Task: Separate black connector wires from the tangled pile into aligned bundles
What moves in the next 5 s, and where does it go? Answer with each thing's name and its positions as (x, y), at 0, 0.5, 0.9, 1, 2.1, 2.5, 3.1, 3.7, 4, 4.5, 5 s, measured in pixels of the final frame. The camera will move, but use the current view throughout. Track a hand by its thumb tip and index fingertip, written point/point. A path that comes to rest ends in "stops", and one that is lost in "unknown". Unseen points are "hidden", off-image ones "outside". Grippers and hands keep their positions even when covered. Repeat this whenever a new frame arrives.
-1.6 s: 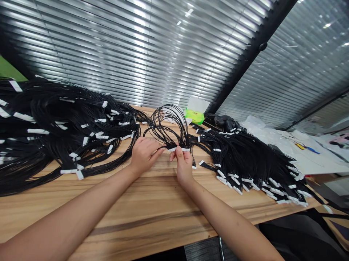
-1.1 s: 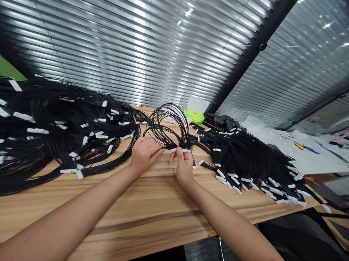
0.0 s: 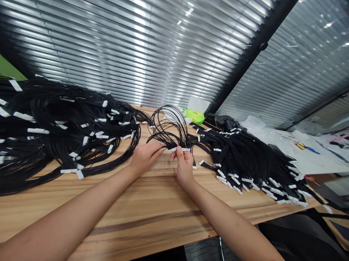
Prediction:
left hand: (165, 148)/(165, 148) (165, 149)/(165, 149) (164, 146)/(163, 147) (164, 145)/(162, 146) (151, 139)/(151, 132) (152, 141)/(158, 136) (164, 146)/(166, 145) (164, 148)/(165, 146) (163, 147)/(164, 148) (163, 144)/(163, 141) (164, 142)/(163, 141)
right hand: (178, 145)/(174, 158) (178, 145)/(173, 158) (176, 144)/(174, 157) (176, 144)/(173, 156) (176, 144)/(171, 147) (179, 143)/(174, 149) (181, 142)/(176, 147) (180, 143)/(176, 152) (179, 144)/(174, 154) (177, 144)/(175, 154) (175, 144)/(169, 146)

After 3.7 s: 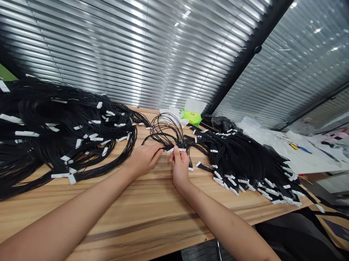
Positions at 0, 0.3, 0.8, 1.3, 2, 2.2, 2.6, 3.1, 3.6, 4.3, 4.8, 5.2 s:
left hand: (161, 150)/(162, 148) (159, 150)/(160, 150) (160, 147)/(160, 143) (161, 145)/(160, 143) (149, 142)/(152, 148) unknown
right hand: (177, 145)/(173, 155) (175, 146)/(171, 156) (174, 146)/(171, 157) (172, 146)/(166, 148) (170, 147)/(164, 151) (171, 147)/(166, 149) (176, 145)/(170, 148) (178, 145)/(173, 153) (176, 145)/(170, 149) stops

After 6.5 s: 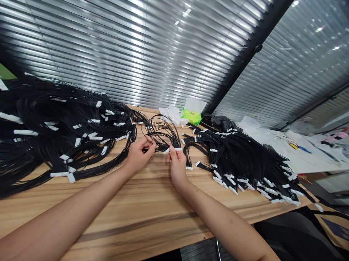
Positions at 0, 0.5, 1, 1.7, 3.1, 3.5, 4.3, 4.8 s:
black wire bundle with white connectors: (161, 133) (161, 133) (161, 132) (160, 132) (165, 132) (169, 130) (166, 133) (165, 131)
left hand: (155, 144)/(154, 146) (156, 142)/(156, 146) (158, 144)/(157, 144) (159, 146)/(155, 146) (161, 146)/(157, 146) (159, 144)/(158, 143) (161, 150)/(161, 149) (161, 149)/(164, 147)
right hand: (171, 145)/(166, 148) (172, 145)/(166, 147) (171, 145)/(166, 148) (170, 145)/(165, 151) (174, 144)/(168, 147) (179, 142)/(175, 151) (176, 143)/(174, 154) (176, 143)/(170, 147)

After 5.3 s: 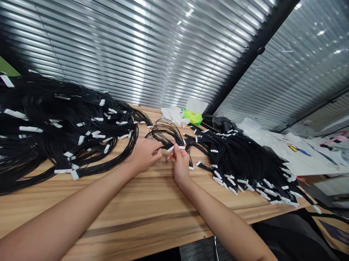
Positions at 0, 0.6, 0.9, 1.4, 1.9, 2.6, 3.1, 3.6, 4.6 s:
left hand: (160, 148)/(159, 152) (161, 145)/(156, 155) (160, 146)/(154, 156) (157, 143)/(154, 152) (155, 147)/(151, 157) (160, 147)/(157, 155) (161, 148)/(157, 155) (160, 147)/(155, 155) (161, 145)/(159, 147)
right hand: (175, 144)/(169, 146) (175, 144)/(168, 145) (173, 145)/(166, 145) (170, 146)/(163, 150) (168, 147)/(162, 150) (171, 145)/(166, 147) (172, 145)/(167, 147) (171, 146)/(165, 148) (174, 144)/(168, 151)

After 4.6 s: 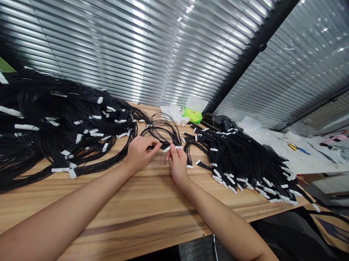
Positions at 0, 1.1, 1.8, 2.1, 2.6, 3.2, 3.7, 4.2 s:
black wire bundle with white connectors: (162, 129) (168, 129) (163, 131) (163, 131) (168, 129) (151, 133) (147, 117) (45, 121)
left hand: (160, 143)/(158, 146) (156, 138)/(156, 142) (159, 141)/(161, 140) (160, 141)/(161, 140) (161, 145)/(161, 138) (123, 126)/(128, 126) (145, 138)/(136, 120) (151, 149)/(154, 137)
right hand: (173, 143)/(167, 150) (178, 142)/(170, 144) (171, 142)/(165, 148) (171, 142)/(166, 148) (178, 141)/(173, 142) (170, 141)/(167, 143) (170, 115)/(171, 112) (76, 94)/(73, 89)

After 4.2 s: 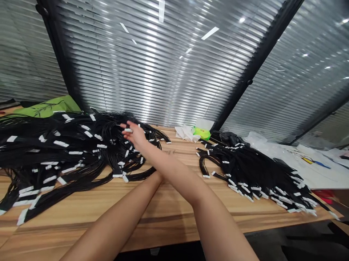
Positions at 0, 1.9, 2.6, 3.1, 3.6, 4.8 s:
curved black wire bundle with white connectors: (207, 157) (215, 158) stops
black wire bundle with white connectors: hidden hidden hidden (232, 147) (263, 107) (188, 142)
left hand: (174, 161)/(176, 151) (176, 162)/(179, 158) (176, 162)/(179, 159) (177, 162)/(179, 159) (178, 160)/(178, 152) (175, 155)/(172, 155)
right hand: (131, 123)/(130, 120) (211, 158)/(207, 151) (215, 153)/(216, 149) (238, 136)/(238, 138) (305, 98)/(283, 95) (201, 157)/(200, 150)

